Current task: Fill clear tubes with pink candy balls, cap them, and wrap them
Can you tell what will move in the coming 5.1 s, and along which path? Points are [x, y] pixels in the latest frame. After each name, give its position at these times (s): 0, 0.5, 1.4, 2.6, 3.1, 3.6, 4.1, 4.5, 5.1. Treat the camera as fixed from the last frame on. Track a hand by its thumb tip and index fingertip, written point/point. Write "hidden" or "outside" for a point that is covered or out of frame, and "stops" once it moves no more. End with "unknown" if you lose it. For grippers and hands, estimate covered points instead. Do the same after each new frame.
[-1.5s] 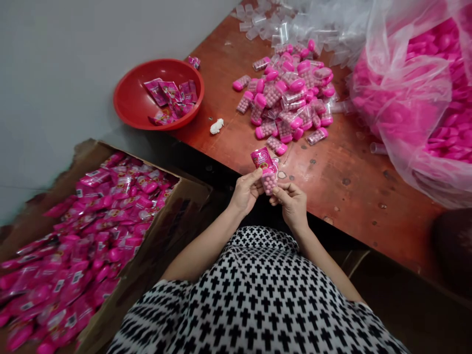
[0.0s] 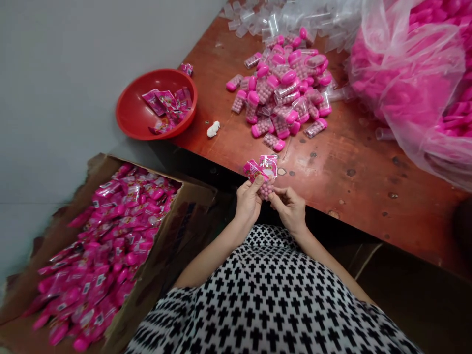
pink-capped candy tube: [266, 188] [268, 189] [269, 191] [272, 187] [271, 187] [271, 189] [253, 191] hidden hidden
pink printed wrapper sleeve: [254, 171] [256, 170] [259, 170] [269, 171] [267, 172] [268, 181] [246, 186] hidden hidden
pink printed wrapper sleeve: hidden hidden hidden hidden hidden hidden hidden [256, 172] [268, 162]
left hand: [265, 174]/[266, 180] [266, 179]/[269, 182] [267, 180]/[266, 179] [263, 183]/[266, 186] [263, 192]/[264, 191] [272, 189]/[270, 197] [254, 195]/[258, 197] [200, 186]/[206, 174] [268, 167]/[269, 163]
right hand: [270, 196]/[270, 192] [273, 195]/[274, 194] [272, 193]/[269, 192] [274, 195]/[271, 194] [272, 192]/[268, 193] [271, 195]/[270, 200] [260, 199]/[265, 195] [249, 202]/[251, 202] [280, 178]/[279, 179]

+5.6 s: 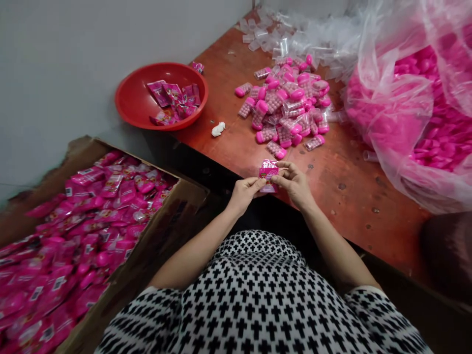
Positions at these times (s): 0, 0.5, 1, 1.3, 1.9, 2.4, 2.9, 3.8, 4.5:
pink-capped candy tube: [276, 150] [275, 153] [296, 164] [275, 189] [275, 188] [275, 187] [277, 187] [274, 198] [273, 188]
pink printed wrapper sleeve: [268, 173] [256, 181] [249, 173] [257, 173] [268, 168] [270, 166] [277, 170] [281, 178] [276, 171]
left hand: [267, 180]/[269, 180] [260, 182]/[258, 186] [249, 168]/[249, 171] [257, 168]/[258, 171] [274, 174]/[271, 175] [280, 179]/[275, 184] [282, 182]/[279, 187] [284, 191]/[282, 198] [276, 178]/[276, 185]
right hand: [272, 177]/[276, 168] [276, 149]/[267, 152] [288, 171]/[292, 171] [272, 195]/[271, 195] [272, 195]/[273, 195] [274, 195]/[273, 192] [276, 193]/[275, 196] [284, 192]/[282, 192] [280, 196]/[278, 191]

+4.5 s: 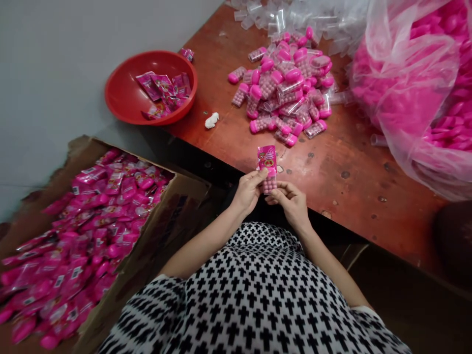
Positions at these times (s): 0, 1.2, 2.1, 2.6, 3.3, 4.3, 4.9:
pink-capped candy tube: [269, 180] [269, 180] [264, 176] [136, 177] hidden hidden hidden
pink printed wrapper sleeve: [267, 161] [265, 163] [263, 169] [133, 176] hidden hidden hidden
left hand: [269, 169]/[271, 176] [270, 174]/[272, 179] [268, 180]/[271, 181] [159, 185]/[180, 174] [226, 123]/[215, 112] [268, 172]/[271, 172] [259, 168]/[256, 173]
right hand: [275, 188]/[274, 183] [274, 186]/[278, 188] [273, 186]/[275, 184] [254, 185]/[256, 182] [269, 183]/[269, 187] [272, 170]/[276, 159] [279, 125]/[271, 127]

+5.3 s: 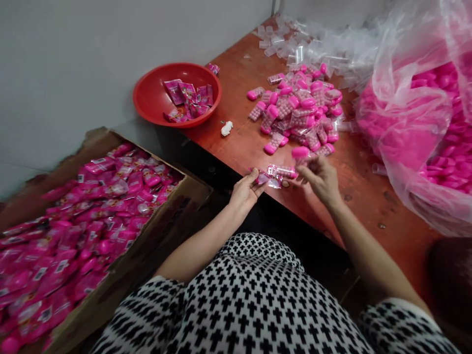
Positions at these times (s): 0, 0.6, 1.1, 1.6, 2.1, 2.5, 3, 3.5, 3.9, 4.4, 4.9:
pink-capped candy tube: [302, 159] [282, 192] [284, 192] [284, 190] [284, 191] [285, 188] hidden hidden hidden hidden hidden
pink printed wrapper sleeve: [262, 179] [272, 173] [281, 170] [283, 169] [283, 173] [284, 179] hidden hidden hidden hidden hidden
pink-capped candy tube: [282, 172] [282, 172] [282, 172] [282, 172] [282, 172] [282, 172] [282, 172] [282, 172] [282, 172] [287, 172] [304, 173]
pink printed wrapper sleeve: hidden hidden hidden hidden hidden hidden [276, 178] [276, 178] [277, 176] [266, 194] [266, 186]
left hand: [258, 167]/[257, 172] [277, 172]/[273, 179] [288, 181]/[284, 186] [290, 180]/[286, 185] [290, 184]/[287, 189] [293, 194]/[290, 197] [186, 178]/[206, 164] [272, 177]/[274, 173] [276, 184]/[275, 174] [267, 194]/[264, 197] [266, 188]/[265, 188]
right hand: [298, 167]/[301, 165] [282, 200]/[284, 199] [284, 199]/[285, 198] [286, 194]/[286, 196] [288, 194]/[287, 193] [293, 194]/[294, 195] [285, 188]/[284, 192] [291, 186]/[290, 190] [284, 176]/[289, 170] [283, 173]/[280, 164] [303, 169]/[314, 170]

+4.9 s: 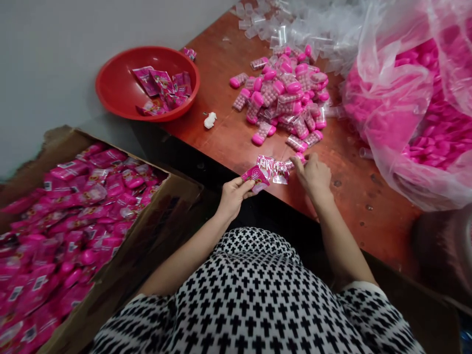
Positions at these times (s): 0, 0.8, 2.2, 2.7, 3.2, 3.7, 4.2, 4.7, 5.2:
pink-capped candy tube: [294, 162] [271, 167] [271, 189] stops
pink printed wrapper sleeve: [256, 178] [263, 177] [263, 165] [265, 163] [268, 164] [274, 166] [268, 166] [270, 169] [264, 167]
left hand: [256, 181]/[255, 180] [266, 182]/[265, 186] [273, 177]/[268, 182] [274, 175]/[266, 185] [275, 176]/[270, 187] [277, 182]/[271, 189] [278, 183]/[273, 190] [278, 185]/[275, 190] [274, 180]/[272, 189]
right hand: [293, 159]/[304, 159] [268, 173]/[268, 173] [268, 194]/[266, 195] [267, 193]/[264, 194] [270, 192]/[268, 194] [273, 193]/[268, 197] stops

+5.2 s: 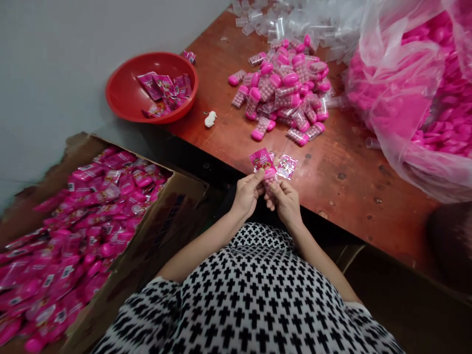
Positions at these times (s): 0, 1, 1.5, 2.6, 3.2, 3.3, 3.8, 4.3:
pink-capped candy tube: [270, 181] [201, 164] hidden hidden hidden hidden hidden hidden
pink printed wrapper sleeve: [260, 160] [203, 164] hidden hidden hidden hidden hidden hidden
pink printed wrapper sleeve: [287, 166] [287, 166] [285, 166] [265, 159] [265, 151] [266, 150] [266, 156] hidden
pink printed wrapper sleeve: hidden [264, 164] [267, 161] [255, 160] [250, 155] [250, 155] [254, 159] [257, 159]
left hand: [270, 172]/[270, 183] [207, 175]/[222, 172] [270, 168]/[270, 155] [252, 156]/[254, 153] [216, 122]/[213, 121] [223, 130]/[214, 121] [252, 157]/[254, 151] [254, 164]/[259, 165]
right hand: [271, 183]/[270, 189] [266, 181]/[268, 181] [291, 169]/[296, 157] [272, 162]/[267, 155] [261, 162]/[255, 160] [262, 160]/[255, 158] [265, 168]/[261, 166] [257, 159]/[261, 147]

